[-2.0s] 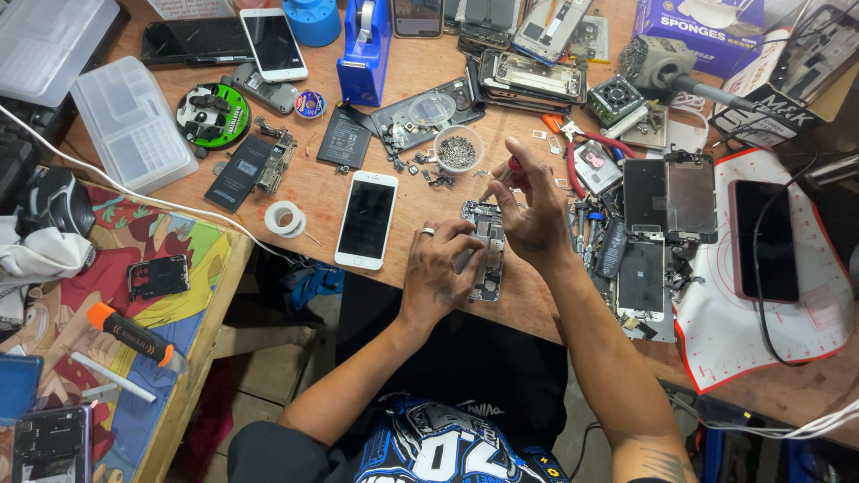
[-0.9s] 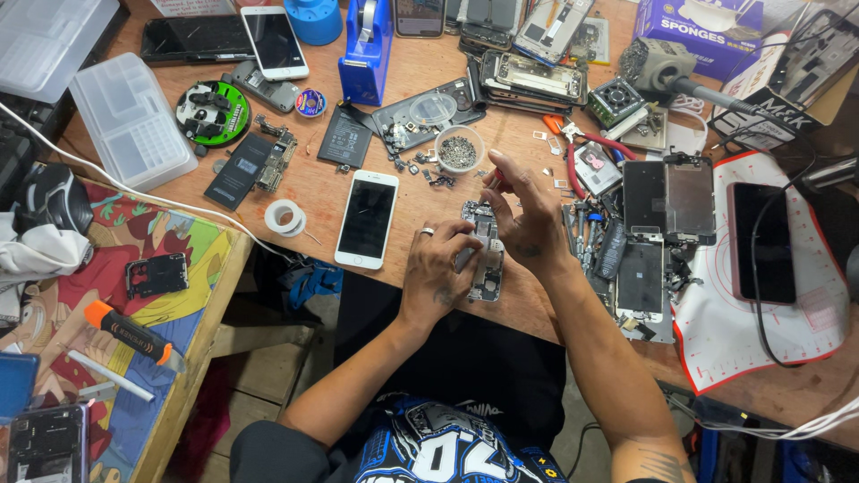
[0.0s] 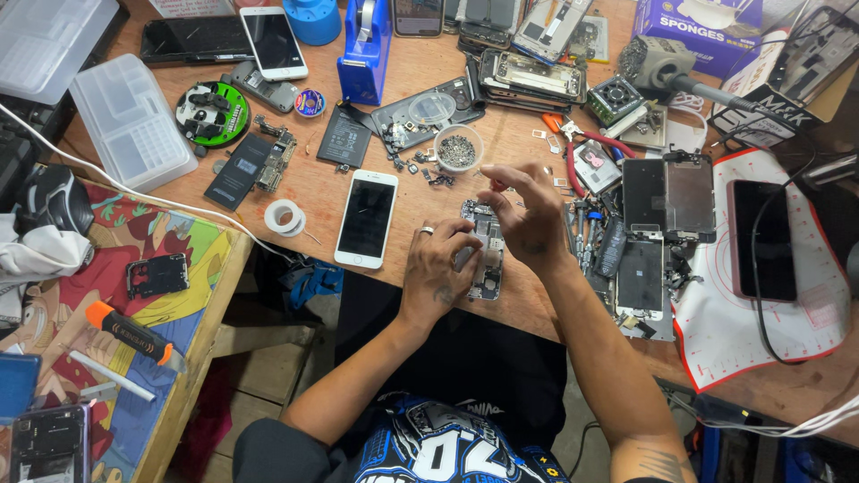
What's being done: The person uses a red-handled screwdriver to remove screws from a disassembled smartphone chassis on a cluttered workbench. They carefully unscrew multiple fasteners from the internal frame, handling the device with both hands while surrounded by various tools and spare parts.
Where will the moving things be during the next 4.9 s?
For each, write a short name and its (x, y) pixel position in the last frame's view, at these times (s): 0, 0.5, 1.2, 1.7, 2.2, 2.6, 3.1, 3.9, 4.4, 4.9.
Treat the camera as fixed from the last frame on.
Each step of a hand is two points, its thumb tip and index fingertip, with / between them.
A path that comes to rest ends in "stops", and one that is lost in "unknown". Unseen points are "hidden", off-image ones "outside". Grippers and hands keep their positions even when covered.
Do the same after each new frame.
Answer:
red-handled screwdriver: (494, 185) (495, 180) (512, 178) (529, 169) (523, 169) (549, 154) (520, 166) (528, 184) (513, 219) (515, 220)
left hand: (482, 254)/(476, 248) (480, 251)/(475, 245) (481, 214)/(476, 210) (457, 164)/(453, 160) (460, 165)/(460, 157) (476, 227)/(468, 199) (467, 211)/(458, 202) (470, 234)/(466, 222) stops
right hand: (480, 194)/(486, 164) (492, 187)/(500, 150) (505, 184)/(522, 145) (532, 168)/(554, 131) (516, 174)/(543, 132) (544, 161)/(553, 127) (513, 176)/(512, 159) (513, 188)/(536, 148) (497, 223)/(505, 190) (494, 228)/(506, 193)

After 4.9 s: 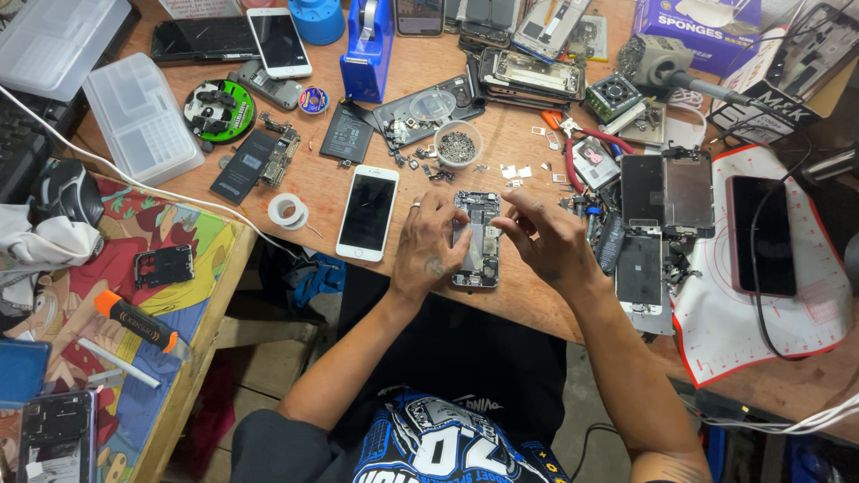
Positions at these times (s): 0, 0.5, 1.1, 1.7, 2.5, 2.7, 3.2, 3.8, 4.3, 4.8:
red-handled screwdriver: (515, 219) (515, 220) (510, 219) (512, 217) (509, 220) (508, 217) (514, 214) (530, 207) (547, 191) (546, 190)
left hand: (470, 233)/(463, 223) (470, 235)/(463, 223) (470, 234)/(463, 224) (467, 233)/(462, 222) (466, 234)/(462, 224) (466, 231)/(463, 224) (465, 229)/(464, 224) (490, 241)/(481, 226) (474, 180)/(470, 178) (463, 145)/(462, 131)
right hand: (495, 226)/(507, 192) (495, 224)/(510, 195) (493, 231)/(500, 203) (508, 225)/(502, 191) (500, 229)/(498, 195) (496, 234)/(498, 197) (506, 226)/(508, 187) (525, 210)/(540, 172) (549, 194)/(574, 160) (546, 194)/(566, 159)

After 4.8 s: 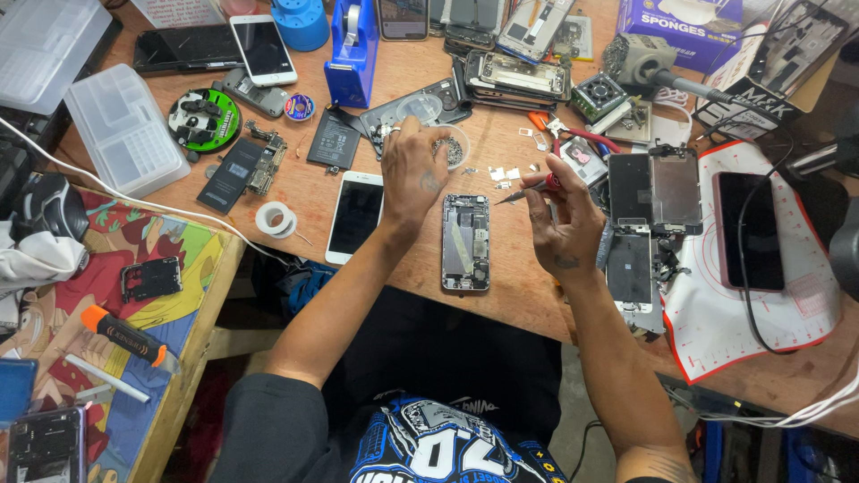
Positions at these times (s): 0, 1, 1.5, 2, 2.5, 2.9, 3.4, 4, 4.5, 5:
red-handled screwdriver: (530, 189) (521, 190) (510, 185) (508, 185) (508, 185) (505, 186) (504, 182) (507, 183) (508, 188) (514, 183)
left hand: (448, 146)/(446, 133) (485, 249)/(466, 200) (483, 248)/(465, 199) (484, 249)/(465, 200) (483, 247)/(464, 200) (483, 247)/(464, 200) (481, 246)/(464, 199) (486, 250)/(469, 202) stops
right hand: (530, 193)/(549, 157) (517, 193)/(532, 159) (505, 186)/(518, 153) (500, 189)/(513, 154) (501, 189)/(513, 155) (496, 190)/(507, 159) (490, 195)/(501, 160) (502, 185)/(508, 152) (498, 192)/(509, 161) (512, 185)/(521, 147)

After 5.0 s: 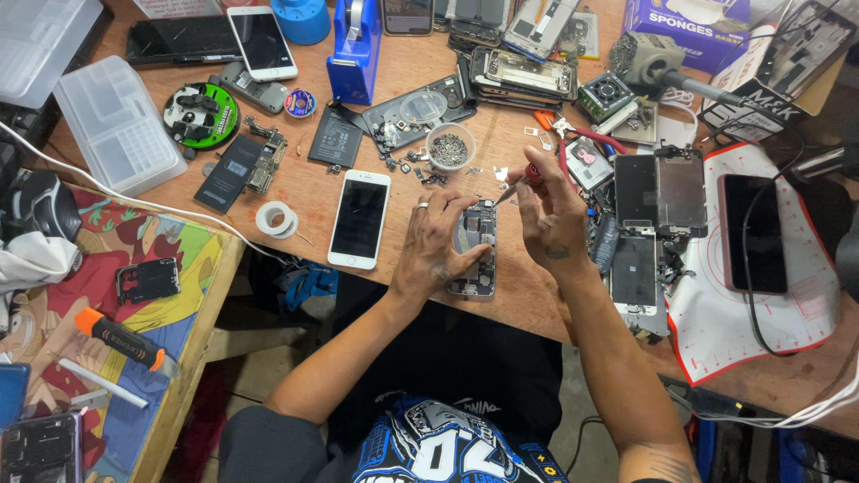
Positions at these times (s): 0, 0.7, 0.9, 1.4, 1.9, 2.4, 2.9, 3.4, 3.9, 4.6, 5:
red-handled screwdriver: (519, 182) (524, 182) (526, 183) (530, 181) (522, 181) (517, 184) (515, 185) (506, 182) (497, 182) stops
left hand: (492, 253)/(473, 200) (490, 241)/(472, 201) (487, 227)/(476, 202) (474, 192)/(469, 195) (448, 148)/(452, 138) (486, 228)/(474, 192) (485, 232)/(475, 193) (485, 231)/(474, 193) (482, 229)/(472, 192) (485, 226)/(470, 193) (498, 240)/(473, 194)
right hand: (518, 185)/(528, 146) (519, 188)/(536, 152) (521, 188)/(544, 152) (532, 184)/(557, 148) (519, 187)/(540, 152) (513, 189)/(528, 156) (511, 190)/(525, 155) (498, 190)/(514, 154) (504, 195)/(507, 158) (494, 185)/(494, 154) (488, 187)/(491, 145)

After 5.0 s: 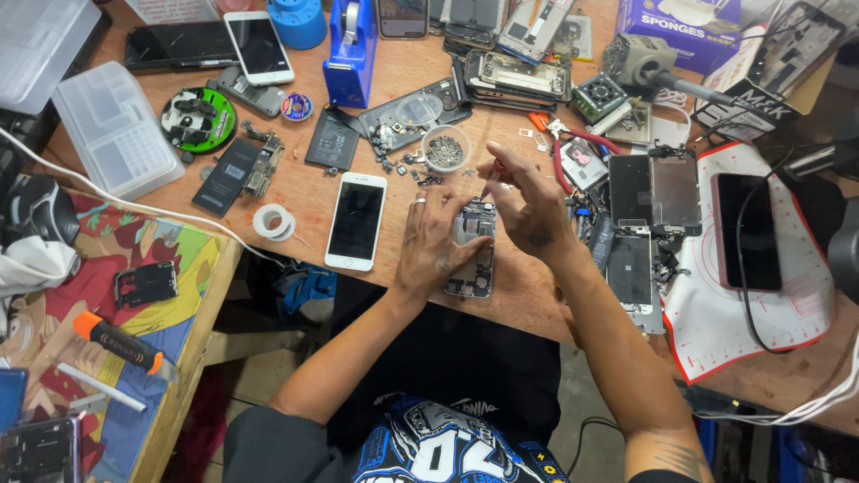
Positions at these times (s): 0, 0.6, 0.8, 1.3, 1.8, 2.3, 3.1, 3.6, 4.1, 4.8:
red-handled screwdriver: (494, 177) (500, 179) (499, 181) (503, 181) (504, 180) (502, 180) (502, 183) (511, 181) (524, 176) (518, 184)
left hand: (497, 242)/(471, 196) (498, 244)/(472, 197) (498, 245)/(473, 197) (498, 244)/(470, 198) (491, 235)/(470, 196) (491, 235)/(469, 197) (492, 236)/(469, 198) (484, 223)/(471, 197) (464, 186)/(463, 182) (466, 171)/(468, 162)
right hand: (487, 188)/(490, 147) (491, 190)/(498, 152) (489, 194)/(496, 159) (492, 188)/(504, 148) (495, 188)/(508, 150) (494, 188)/(506, 150) (495, 189)/(507, 150) (501, 189)/(517, 148) (522, 178)/(545, 141) (510, 185)/(523, 150)

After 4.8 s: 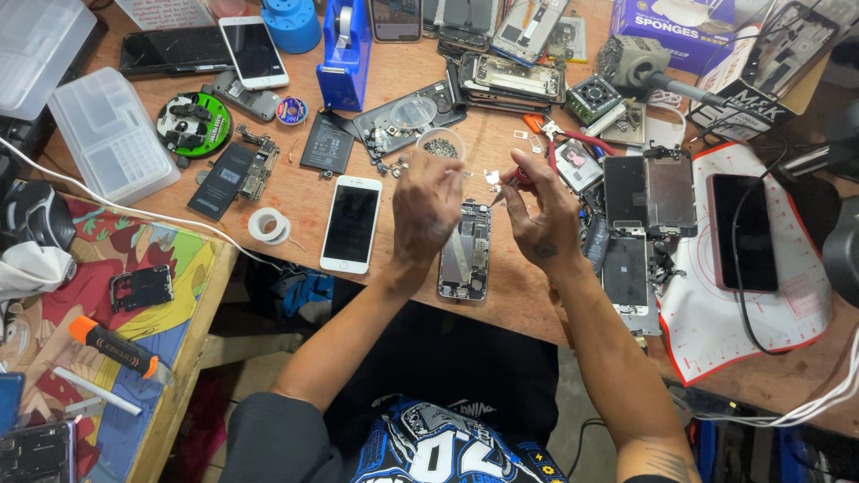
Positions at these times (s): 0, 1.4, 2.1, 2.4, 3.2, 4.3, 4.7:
left hand: (461, 172)/(462, 163) (485, 222)/(471, 192) (485, 223)/(471, 198) stops
right hand: (504, 186)/(517, 151) (499, 190)/(511, 161) (501, 188)/(514, 153) (500, 190)/(512, 160) (500, 192)/(514, 152) (512, 182)/(522, 149) (520, 173)/(537, 139)

